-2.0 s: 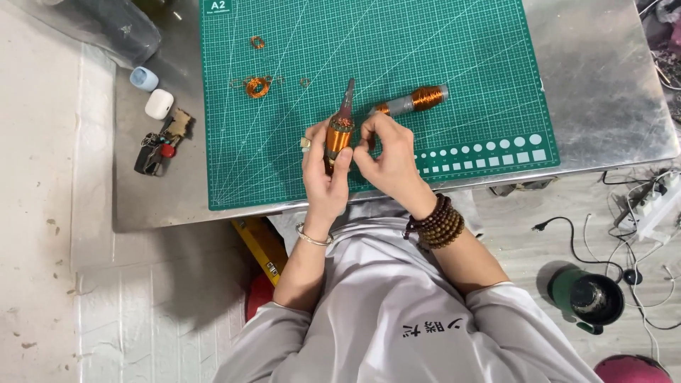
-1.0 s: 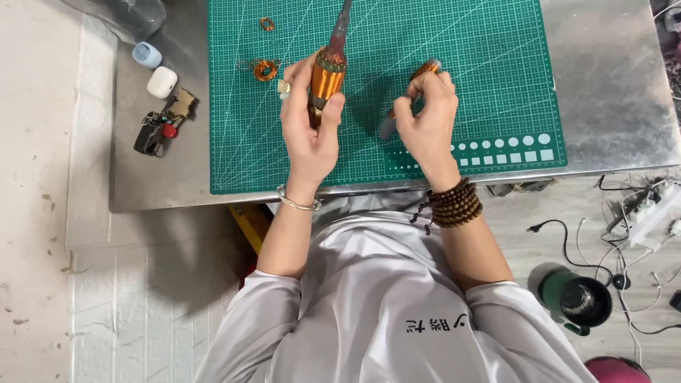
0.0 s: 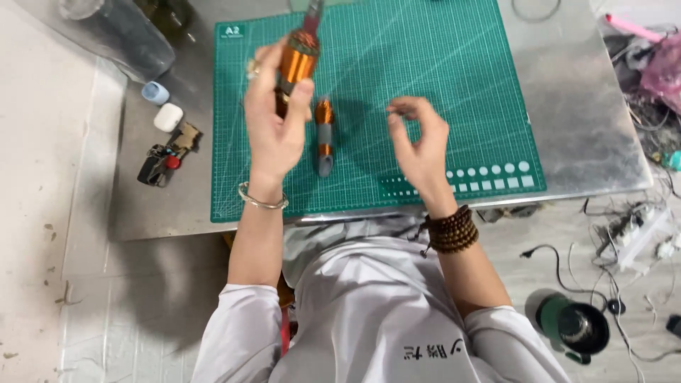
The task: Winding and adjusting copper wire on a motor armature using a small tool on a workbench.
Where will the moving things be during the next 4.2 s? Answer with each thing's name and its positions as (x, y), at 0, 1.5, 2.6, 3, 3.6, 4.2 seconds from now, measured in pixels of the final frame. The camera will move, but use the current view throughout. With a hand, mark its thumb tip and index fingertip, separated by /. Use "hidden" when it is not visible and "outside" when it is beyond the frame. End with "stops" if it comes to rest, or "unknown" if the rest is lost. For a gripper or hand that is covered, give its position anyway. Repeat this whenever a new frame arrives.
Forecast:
copper-wound armature with tapered shaft: (299, 60) (271, 139) (351, 141) (352, 136) (353, 135) (357, 140)
gray tube spool of copper wire: (325, 135) (427, 89) (423, 94) stops
left hand: (301, 77)/(295, 36) (273, 156)/(277, 127) (352, 163)/(363, 129) (348, 152)/(359, 124) (344, 154)/(353, 124) (355, 165)/(365, 130)
right hand: (394, 109)/(392, 101) (419, 115)/(449, 91) (358, 154)/(358, 158) (353, 149)/(355, 149) (367, 150)/(370, 152) (364, 154)/(368, 159)

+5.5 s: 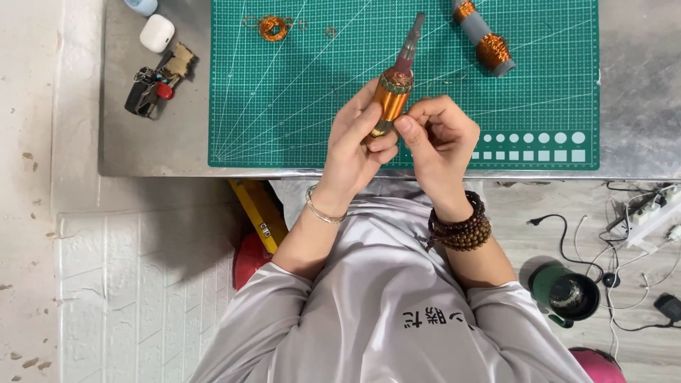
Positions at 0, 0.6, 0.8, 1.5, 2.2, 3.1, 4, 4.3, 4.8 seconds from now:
left hand: (369, 101)/(399, 79) (382, 105)/(398, 82) (376, 102)/(393, 72) (367, 98)/(398, 82) (381, 107)/(395, 78) (366, 91)/(394, 77) (392, 109)/(401, 76) (383, 96)/(396, 68) (384, 109)/(392, 73)
right hand: (397, 112)/(399, 120) (399, 115)/(406, 119) (400, 115)/(406, 118) (404, 113)/(411, 117) (396, 115)/(404, 119) (399, 111)/(405, 116) (407, 106)/(414, 114) (405, 105)/(411, 106) (407, 103)/(405, 107)

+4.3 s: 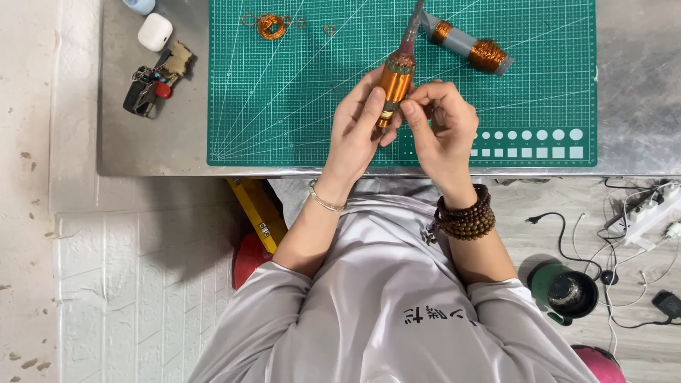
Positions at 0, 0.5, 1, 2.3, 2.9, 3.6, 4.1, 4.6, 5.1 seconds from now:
copper-wound armature with tapered shaft: (397, 77) (390, 87) (395, 92) (378, 87) (353, 89) (352, 82) (348, 66) (320, 60) (255, 41)
left hand: (383, 94)/(395, 66) (384, 107)/(391, 71) (396, 112)/(389, 70) (382, 110)/(373, 66) (357, 112)/(348, 70) (358, 110)/(342, 62) (354, 98)/(334, 40) (331, 97)/(303, 34) (272, 80)/(240, 18)
right hand: (404, 102)/(410, 103) (406, 101)/(404, 104) (400, 111)/(406, 116) (436, 69)/(433, 71) (367, 120)/(366, 115) (402, 69)/(401, 78) (450, 30)/(452, 44) (463, 0)/(456, 18) outside

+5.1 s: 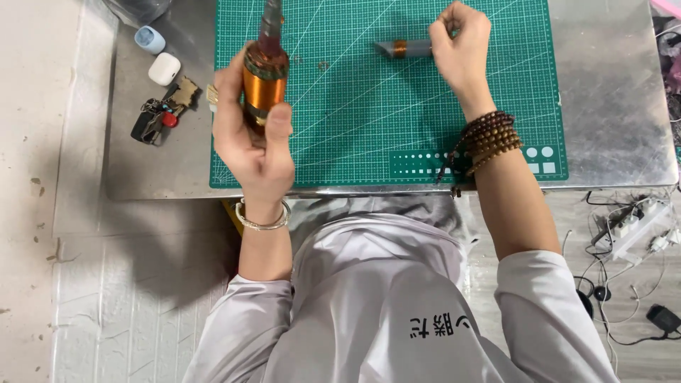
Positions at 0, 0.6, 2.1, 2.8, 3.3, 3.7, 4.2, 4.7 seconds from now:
copper-wound armature with tapered shaft: (265, 77) (199, 65) (361, 108) (370, 115) (374, 117) (373, 125) stops
left hand: (279, 108)/(252, 59) (206, 91)/(203, 53) (351, 126)/(354, 88) (357, 134)/(366, 103) (354, 131)/(371, 98) (365, 150)/(373, 106) (362, 136)/(379, 108) (349, 124)/(374, 112)
right hand: (437, 28)/(437, 39) (476, 19)/(484, 38) (368, 130)/(372, 137) (386, 137)/(390, 144) (386, 135)/(390, 141) (384, 143)/(389, 147) stops

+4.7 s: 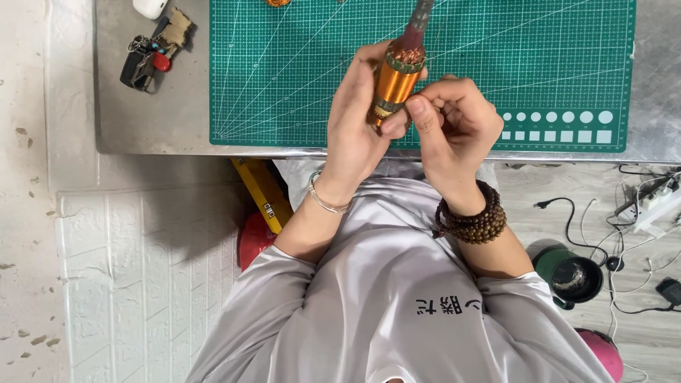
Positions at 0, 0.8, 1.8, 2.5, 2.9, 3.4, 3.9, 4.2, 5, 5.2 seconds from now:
copper-wound armature with tapered shaft: (399, 73) (399, 73) (396, 71) (399, 68) (404, 62) (406, 58) (409, 55) (408, 58) (405, 69) (405, 67)
left hand: (368, 71)/(401, 56) (372, 76)/(401, 66) (382, 82)/(405, 41) (378, 73)/(410, 42) (376, 52)/(412, 33) (400, 90)/(420, 38) (391, 70)/(414, 32) (384, 65)/(405, 27) (398, 102)/(407, 44) (394, 96)/(404, 54)
right hand: (413, 100)/(419, 104) (415, 93)/(422, 100) (415, 95)/(421, 101) (415, 88)/(420, 95) (411, 72)/(410, 84) (422, 73)/(418, 86) (418, 68)/(412, 82) (419, 71)/(414, 83) (422, 84)/(417, 93) (423, 82)/(416, 94)

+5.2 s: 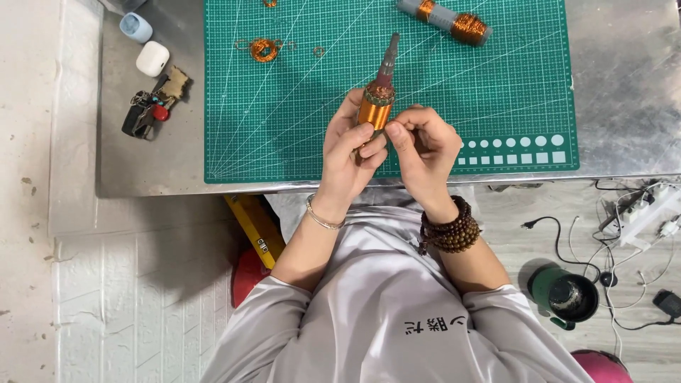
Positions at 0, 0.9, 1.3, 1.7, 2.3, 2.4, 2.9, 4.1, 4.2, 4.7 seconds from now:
left hand: (369, 130)/(375, 94) (369, 129)/(381, 89) (366, 120)/(385, 87) (364, 107)/(375, 83) (363, 118)/(378, 87) (364, 117)/(384, 87) (375, 141)/(391, 103) (359, 111)/(383, 85) (369, 119)/(387, 84) (375, 136)/(390, 92)

